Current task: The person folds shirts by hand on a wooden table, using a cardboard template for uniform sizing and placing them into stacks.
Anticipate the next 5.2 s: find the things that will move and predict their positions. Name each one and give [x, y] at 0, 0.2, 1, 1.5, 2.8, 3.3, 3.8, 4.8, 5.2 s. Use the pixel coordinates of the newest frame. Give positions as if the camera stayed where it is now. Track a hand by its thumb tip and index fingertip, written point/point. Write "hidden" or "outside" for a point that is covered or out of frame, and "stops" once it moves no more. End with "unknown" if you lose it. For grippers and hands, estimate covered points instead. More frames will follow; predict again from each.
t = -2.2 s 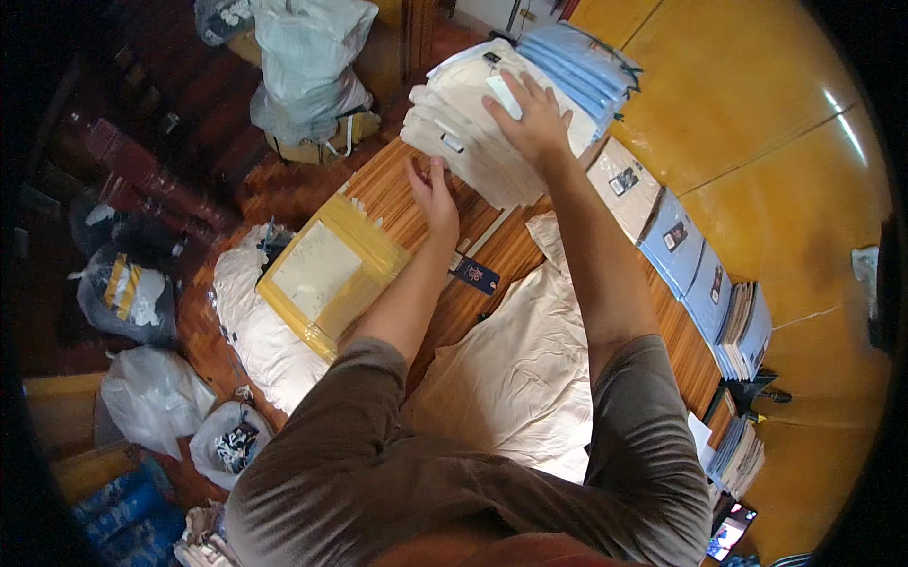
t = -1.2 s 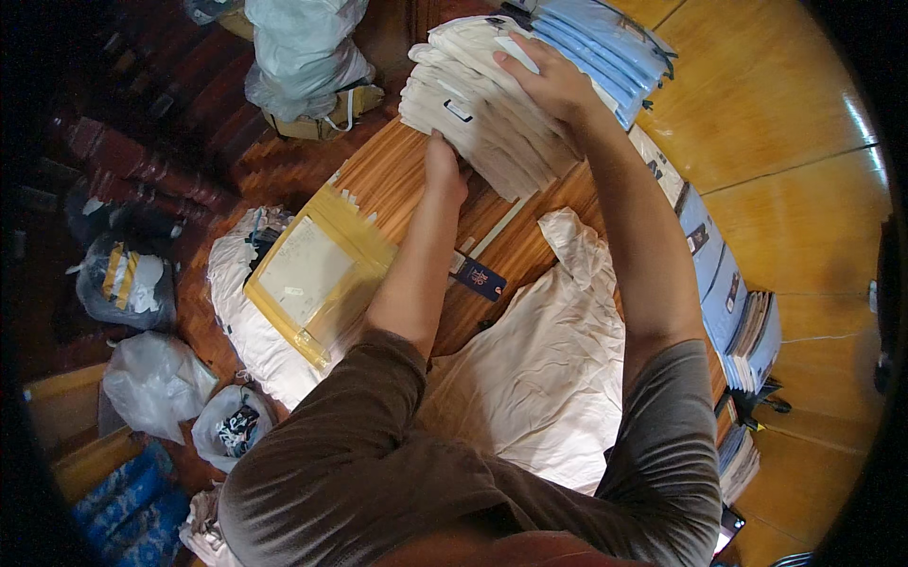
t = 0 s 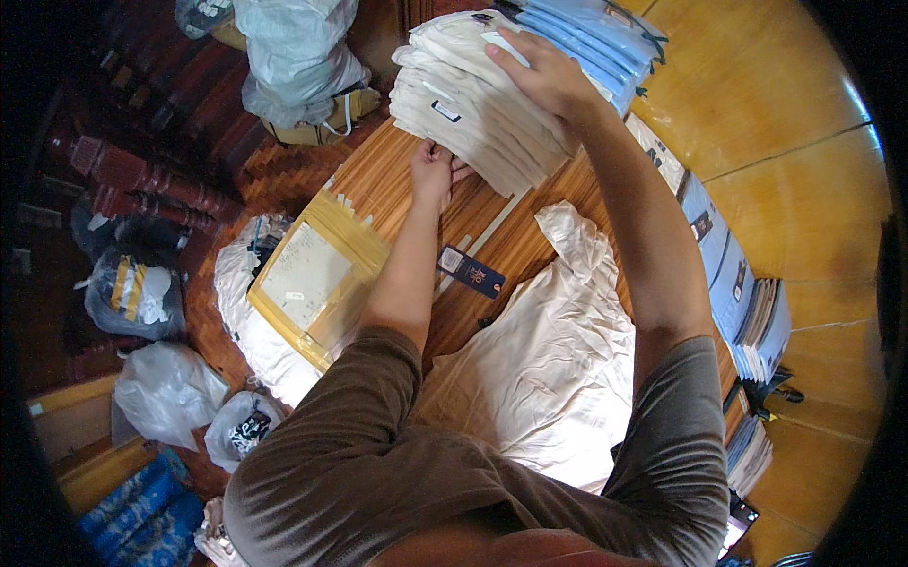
cream long-sleeve shirt with navy tag: [545, 363] [545, 363] [545, 363] [545, 363] [532, 390] [556, 379] [541, 378] stops
grey-white cardboard sheet: hidden hidden hidden [687, 470] [687, 470] [687, 470] [687, 470] [685, 465] [735, 499]
left hand: [450, 145]/[450, 135] [455, 145]/[456, 136] [445, 144]/[439, 136] [479, 218]/[452, 179] [545, 296]/[556, 262] [502, 323]/[517, 289] [434, 364]/[456, 306] [435, 357]/[419, 312] [531, 459]/[555, 429]
right hand: [488, 55]/[501, 28] [489, 54]/[508, 23] [481, 111]/[497, 42] [567, 401]/[593, 376] [629, 379]/[657, 370] [627, 425]/[660, 420] [561, 493]/[588, 485] [685, 479]/[684, 474] [711, 520]/[713, 511]

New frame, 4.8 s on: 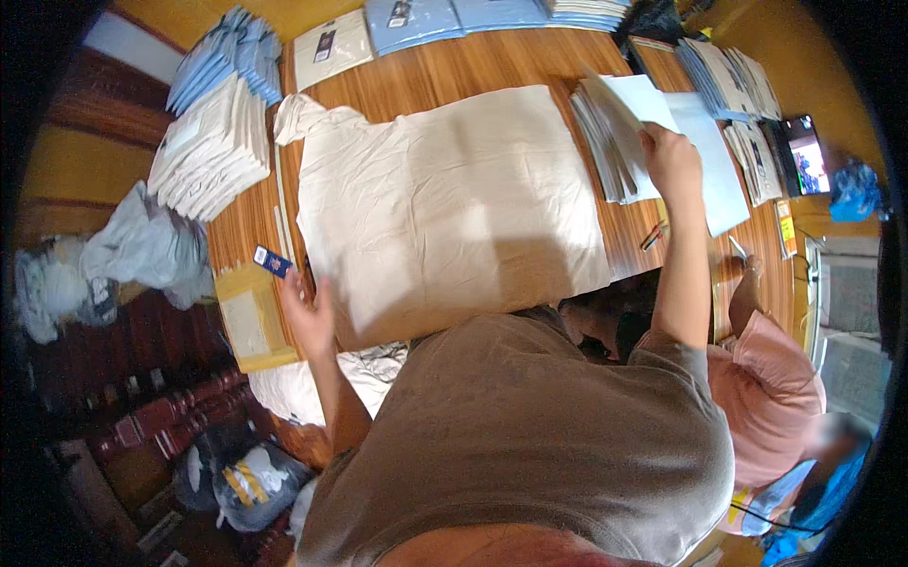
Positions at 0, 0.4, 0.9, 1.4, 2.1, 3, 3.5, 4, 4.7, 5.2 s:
cream long-sleeve shirt with navy tag: [447, 210] [447, 210] [447, 210] [447, 210] [447, 210] [406, 235] [319, 327] [319, 327] [319, 327] [421, 269]
grey-white cardboard sheet: [627, 125] [705, 85] [644, 128] [641, 131] [501, 218] [534, 177] [404, 225] [368, 246] [360, 251] [360, 251]
left hand: [326, 281]/[291, 270] [437, 268]/[418, 227] [406, 295]/[398, 270] [411, 292]/[409, 272] [464, 226]/[457, 212] [340, 247]/[319, 214] [323, 299]/[310, 278] [330, 300]/[317, 276] [336, 304]/[317, 277] [393, 347]/[374, 335]
right hand: [644, 134]/[644, 133] [715, 129]/[710, 123] [611, 161]/[629, 158] [618, 155]/[632, 153] [597, 164]/[626, 119] [584, 200]/[583, 193] [468, 233]/[467, 225] [417, 240]/[417, 234] [429, 240]/[450, 215] [604, 269]/[605, 263]

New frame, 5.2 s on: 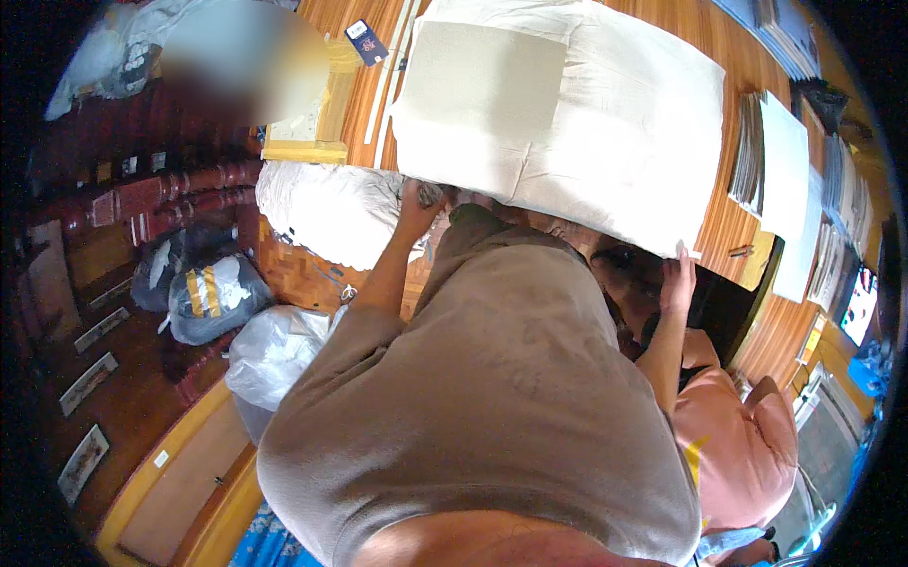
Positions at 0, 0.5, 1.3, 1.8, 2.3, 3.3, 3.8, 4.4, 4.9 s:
cream long-sleeve shirt with navy tag: [567, 128] [593, 139] [582, 86] [606, 68] [646, 66] [471, 75] [435, 95] [537, 57] [529, 16]
left hand: [444, 200]/[429, 178] [364, 183]/[371, 176] [535, 70]/[548, 34] [540, 58]/[545, 39] [537, 55]/[540, 47] [430, 164]/[426, 145] [435, 129]/[424, 86] [407, 130]/[409, 107] [440, 123]/[437, 64]
right hand: [683, 248]/[681, 244] [706, 246]/[692, 250] [548, 70]/[554, 69] [664, 139]/[676, 132] [717, 142]/[726, 140] [443, 106]/[443, 85] outside [674, 186]/[705, 177] outside

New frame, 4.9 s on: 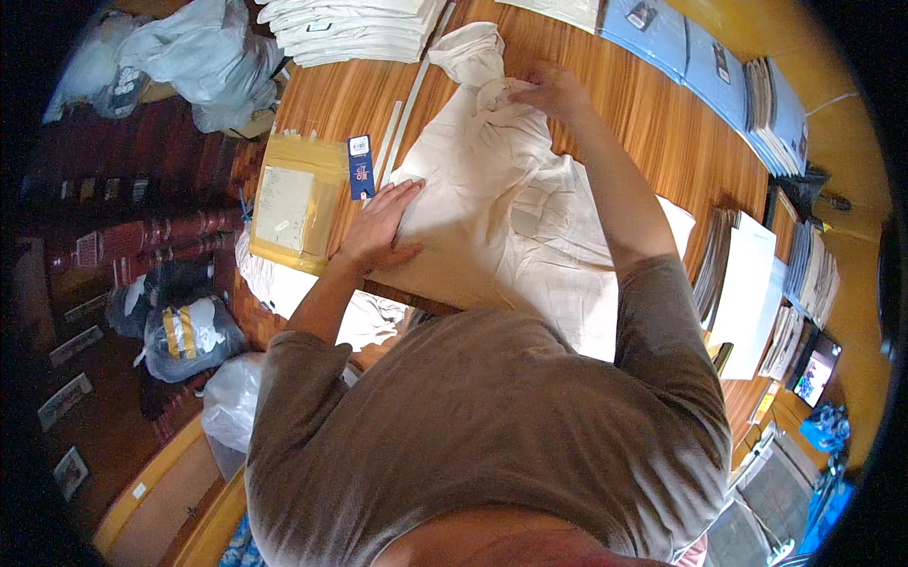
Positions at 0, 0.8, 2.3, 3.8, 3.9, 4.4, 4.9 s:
cream long-sleeve shirt with navy tag: [518, 220] [523, 256] [521, 247] [539, 272] stops
left hand: [418, 245]/[419, 185] [412, 241]/[420, 193] [387, 261]/[400, 223] [388, 215]/[387, 209] [391, 228]/[389, 217] [469, 269]/[482, 261] [505, 271]/[504, 244]
right hand: [520, 95]/[537, 74] [624, 231]/[630, 212] [553, 193]/[561, 169] [667, 321]/[668, 309] [654, 332]/[654, 322] [644, 339]/[644, 333] [629, 314]/[640, 310]

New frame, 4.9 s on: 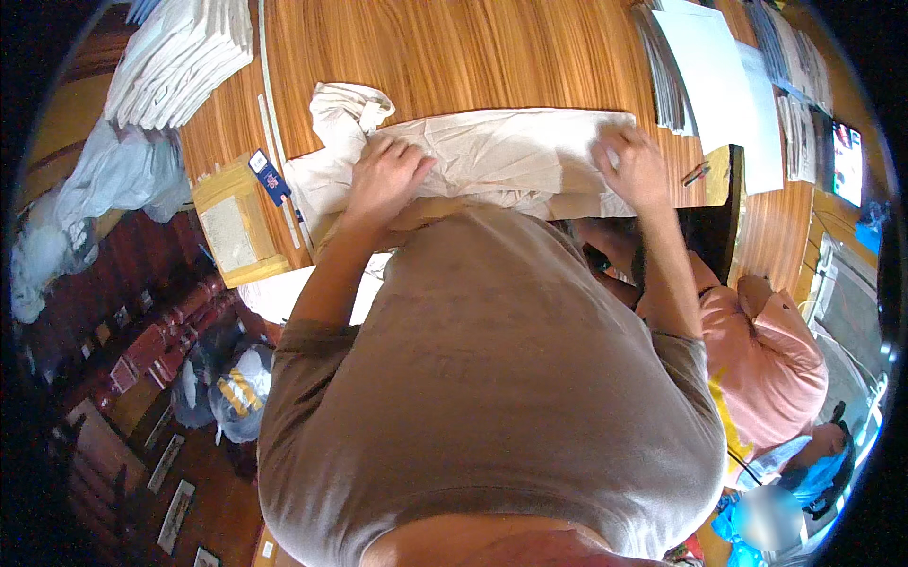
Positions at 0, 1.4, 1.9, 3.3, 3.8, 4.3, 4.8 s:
cream long-sleeve shirt with navy tag: [475, 159] [440, 170] [416, 196] [479, 105] [476, 71] [489, 114] [476, 99]
grey-white cardboard sheet: hidden hidden hidden [328, 58] outside [428, 7] [422, 15]
left hand: [435, 175]/[422, 152] [385, 191]/[329, 150] [363, 214]/[357, 180] [433, 97]/[443, 55] [529, 208]/[554, 164] [507, 229]/[521, 221] [482, 145]/[476, 93]
right hand: [598, 158]/[611, 150] [410, 91]/[415, 70] [406, 179]/[399, 142] [600, 157]/[627, 135] [570, 179]/[576, 145] [585, 216]/[581, 200] [506, 70]/[518, 67]

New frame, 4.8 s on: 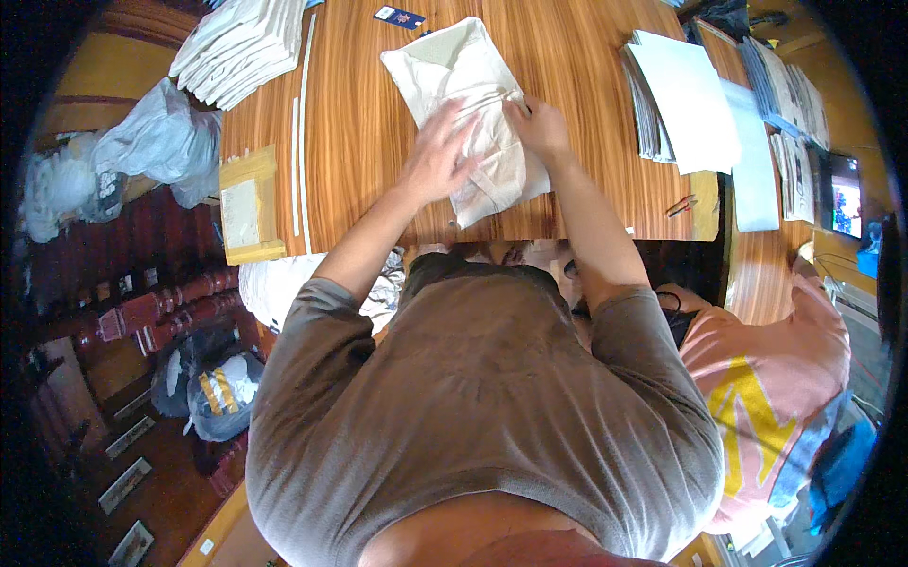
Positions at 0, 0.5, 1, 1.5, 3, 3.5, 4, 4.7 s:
cream long-sleeve shirt with navy tag: [475, 125] [483, 154] [481, 122] [488, 113] [496, 129] [508, 148] [519, 165] [510, 50]
grey-white cardboard sheet: [437, 47] [470, 75] [480, 74] [456, 86] hidden [478, 185] [494, 207] [497, 110]
left hand: [475, 163]/[471, 113] [468, 236]/[505, 214] [455, 112]/[467, 121] [516, 160]/[517, 112] [514, 169]/[474, 95] [471, 134]/[443, 135] [476, 157]/[476, 148] [450, 65]/[447, 51]
right hand: [505, 103]/[519, 104] [550, 259]/[543, 197] [520, 116]/[535, 125] [546, 96]/[563, 87] [572, 127]/[576, 147] [550, 161]/[555, 175] [560, 169]/[571, 188] [568, 64]/[575, 79]

